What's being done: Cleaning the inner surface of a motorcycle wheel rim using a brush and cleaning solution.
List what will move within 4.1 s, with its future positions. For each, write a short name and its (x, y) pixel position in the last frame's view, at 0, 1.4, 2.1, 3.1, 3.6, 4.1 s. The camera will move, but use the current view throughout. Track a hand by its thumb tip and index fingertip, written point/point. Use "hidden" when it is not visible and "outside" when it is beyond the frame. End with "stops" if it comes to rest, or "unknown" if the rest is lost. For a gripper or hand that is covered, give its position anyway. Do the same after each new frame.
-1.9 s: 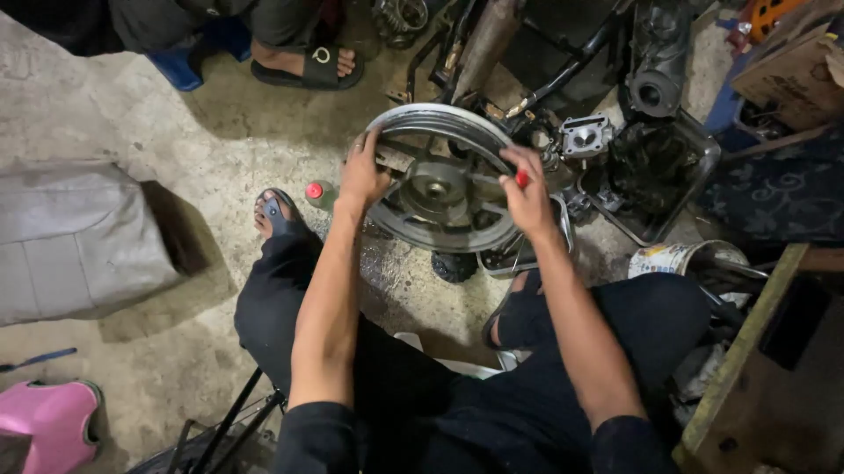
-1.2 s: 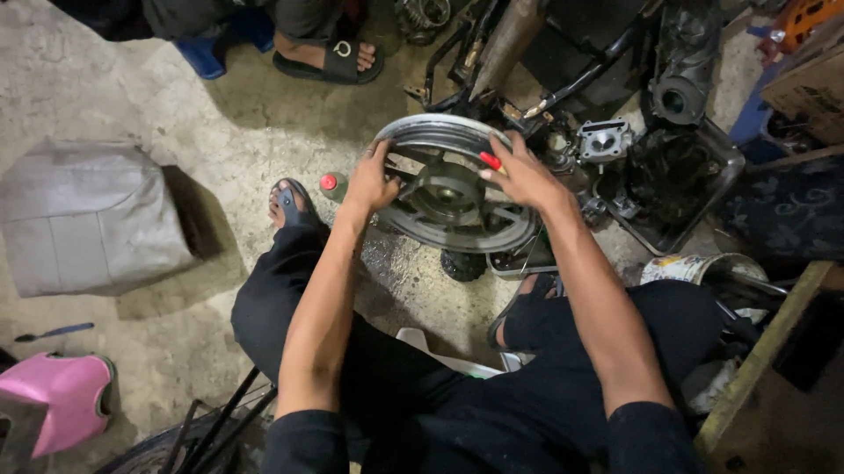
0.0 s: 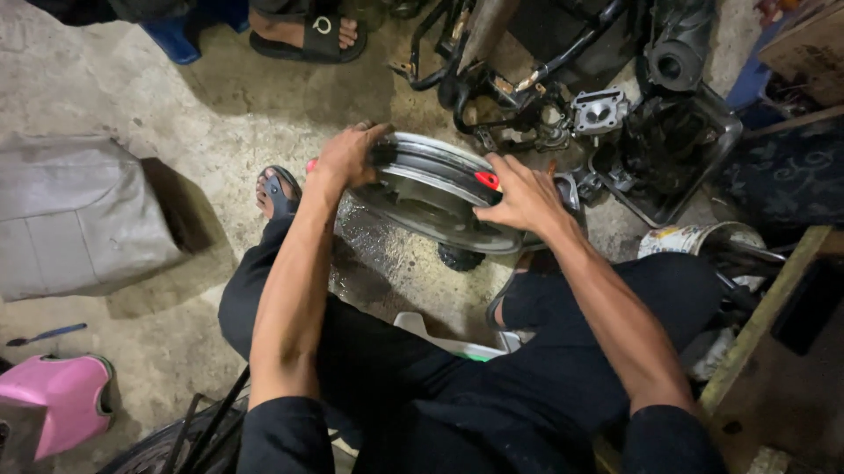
silver motorcycle wheel rim: (433, 194) (435, 174) (439, 161) stops
red-tipped wooden paintbrush: (491, 183) (524, 184) (528, 159) (500, 177) (495, 183) (500, 185)
left hand: (370, 175)/(388, 128) (420, 165)/(443, 121) (407, 162)/(419, 100) (380, 163)/(393, 113) (379, 166)/(393, 113) (384, 170)/(394, 117)
right hand: (474, 214)/(489, 161) (497, 204)/(517, 151) (501, 176)/(517, 128) (490, 178)/(486, 168) (489, 181)/(486, 174) (498, 184)/(491, 177)

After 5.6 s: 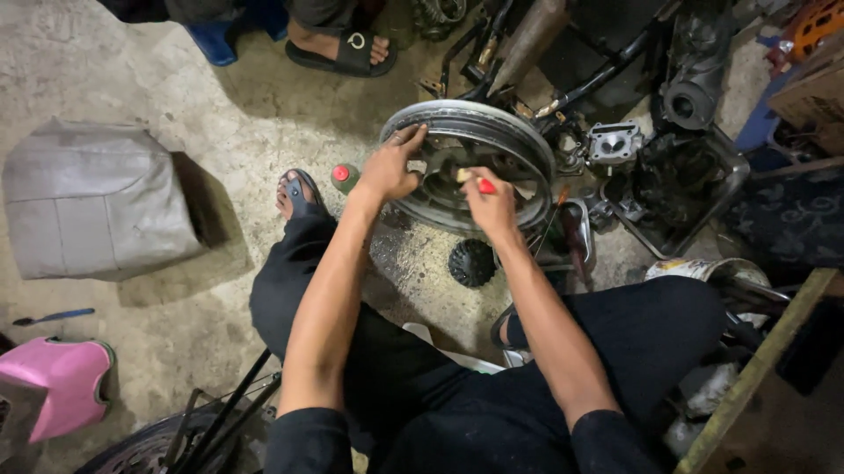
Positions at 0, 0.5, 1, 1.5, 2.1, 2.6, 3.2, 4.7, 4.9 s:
red-tipped wooden paintbrush: (472, 179) (462, 184) (461, 182) (461, 197) (443, 201) (464, 205) (470, 206) (545, 198) (546, 190)
left hand: (417, 179)/(425, 129) (418, 177)/(425, 131) (420, 177)/(426, 128) (419, 179)/(427, 130) (420, 175)/(427, 128) (419, 175)/(428, 128) (420, 167)/(422, 122) (420, 152)/(428, 124) (426, 150)/(434, 132)
right hand: (465, 179)/(461, 176) (455, 186)/(453, 178) (453, 182)/(454, 175) (452, 201)/(452, 183) (440, 214)/(441, 188) (457, 214)/(458, 191) (460, 211)/(463, 192) (522, 194)/(548, 161) (528, 187)/(539, 166)

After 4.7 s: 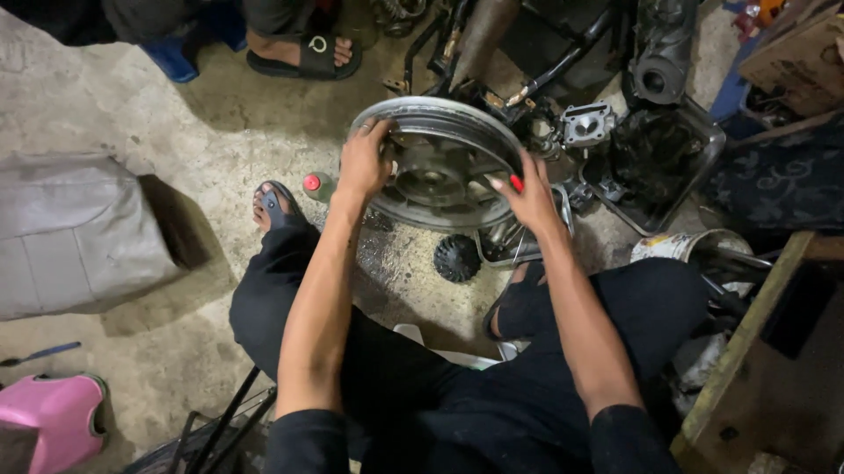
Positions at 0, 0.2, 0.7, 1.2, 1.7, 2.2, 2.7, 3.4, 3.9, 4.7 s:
silver motorcycle wheel rim: (437, 165) (436, 164) (443, 162) (441, 163) (439, 160) (444, 164) (452, 161) (447, 180) (449, 167) (451, 168)
red-tipped wooden paintbrush: (518, 186) (519, 178) (519, 175) (521, 170) (520, 174) (522, 172) (534, 162) (528, 172) stops
left hand: (389, 151)/(395, 123) (395, 149)/(401, 130) (402, 149)/(411, 136) (407, 154)/(410, 139) (402, 158)/(398, 126) (394, 154)/(387, 143) (398, 161)/(392, 158) stops
right hand: (495, 184)/(519, 148) (502, 176)/(511, 155) (514, 173)/(519, 161) (514, 172)/(520, 158) (508, 171)/(516, 158) (522, 172)/(526, 161) (528, 165)/(532, 160) (526, 174)/(526, 167) (525, 173)/(524, 168) (524, 172)/(526, 161)

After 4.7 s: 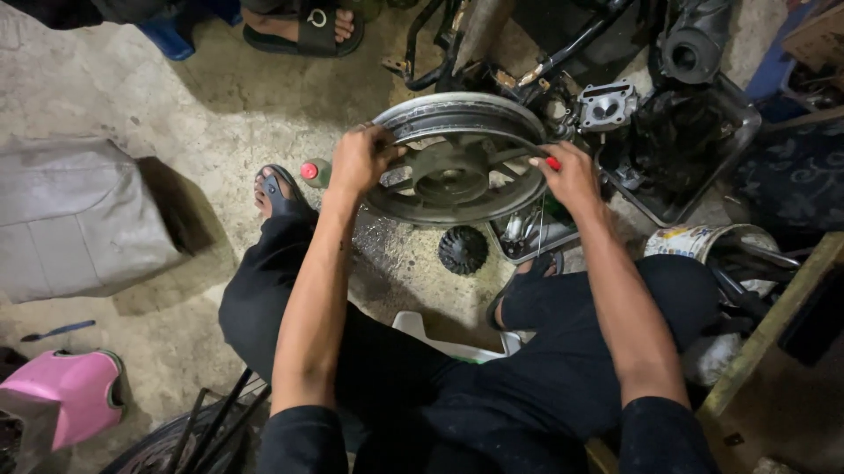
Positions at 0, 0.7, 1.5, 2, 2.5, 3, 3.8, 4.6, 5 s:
silver motorcycle wheel rim: (455, 161) (449, 160) (451, 161) (456, 162) (463, 157) (462, 158) (429, 206) (456, 170) (455, 164)
red-tipped wooden paintbrush: (546, 162) (522, 172) (452, 182) (455, 189) (520, 182) (468, 221) (409, 260) (466, 233) (469, 234)
white and green plastic stool: (456, 346) (456, 346) (456, 346) (456, 346) (456, 346) (456, 346) (448, 404) (465, 376) (465, 376)
left hand: (402, 154)/(391, 146) (380, 167)/(371, 137) (386, 171)/(372, 152) (377, 177)/(366, 142) (324, 170)/(299, 141) (413, 257)/(405, 257) (469, 344)/(464, 338) (338, 203)/(334, 208) (342, 192)/(327, 168)
right hand: (536, 162)/(539, 150) (528, 157)/(524, 164) (449, 189)/(447, 182) (450, 198)/(448, 188) (522, 191)/(520, 182) (457, 219)/(465, 229) (401, 262)/(405, 263) (462, 232)/(458, 227) (464, 236)/(461, 229)

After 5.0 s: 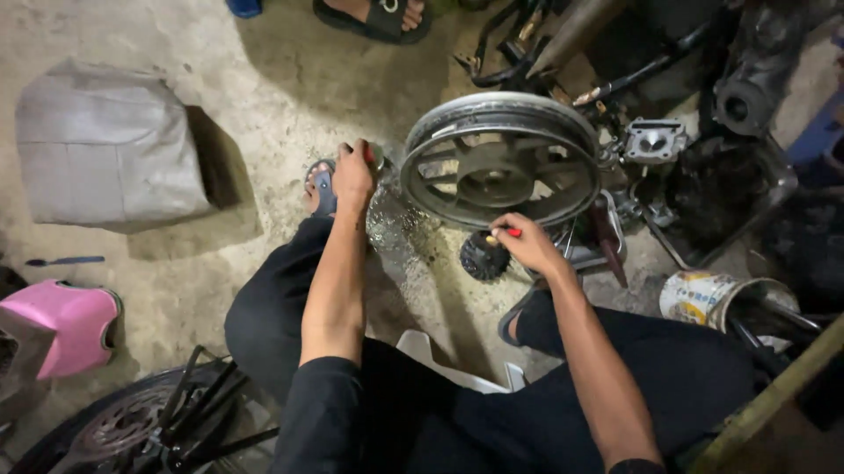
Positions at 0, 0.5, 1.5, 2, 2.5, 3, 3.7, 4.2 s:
red-tipped wooden paintbrush: (500, 236) (499, 217) (540, 196) (565, 173) (565, 172) (561, 173) stops
clear plastic bottle with red cap: (373, 162) (357, 140) (526, 225) (482, 186) (439, 190) (435, 197) (437, 195) (442, 174)
left hand: (377, 171)/(366, 143) (352, 122)/(344, 107) (477, 234)/(503, 142) (464, 189)/(454, 117) (440, 189)/(457, 134) (432, 158)/(456, 139) (433, 163)/(457, 147) (441, 178)/(420, 111)
right hand: (495, 237)/(492, 230) (493, 203)/(488, 213) (489, 206)/(508, 158) (572, 159)/(566, 160) (599, 155)/(582, 161) (595, 161)/(580, 164) (598, 163)/(580, 164) (574, 182)/(572, 172)

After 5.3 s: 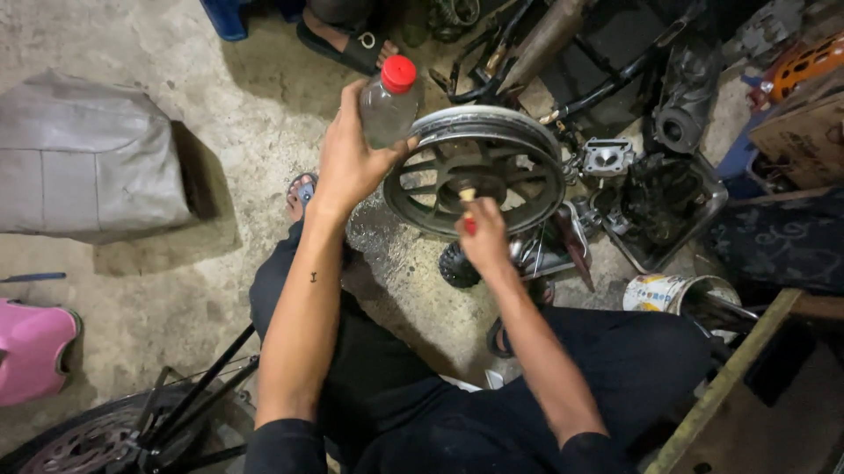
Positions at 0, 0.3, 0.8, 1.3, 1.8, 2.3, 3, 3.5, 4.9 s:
red-tipped wooden paintbrush: (468, 204) (496, 203) (506, 210) (505, 206) (481, 205) (461, 185) (464, 186) (463, 189) (462, 174)
clear plastic bottle with red cap: (389, 109) (389, 109) (396, 111) (399, 113) (400, 115) (404, 120) (408, 124) (412, 126) (417, 128)
left hand: (414, 145)/(368, 85) (414, 147)/(371, 84) (419, 148)/(379, 84) (427, 149)/(384, 86) (429, 150)/(388, 88) (427, 154)/(391, 91) (430, 159)/(396, 94) (431, 160)/(401, 96) (435, 164)/(405, 100)
right hand: (461, 223)/(462, 202) (488, 216)/(493, 201) (500, 218)/(505, 206) (498, 211)/(502, 205) (472, 217)/(476, 208) (452, 196)/(455, 181) (454, 194)/(461, 182) (452, 200)/(463, 186) (449, 186)/(459, 170)

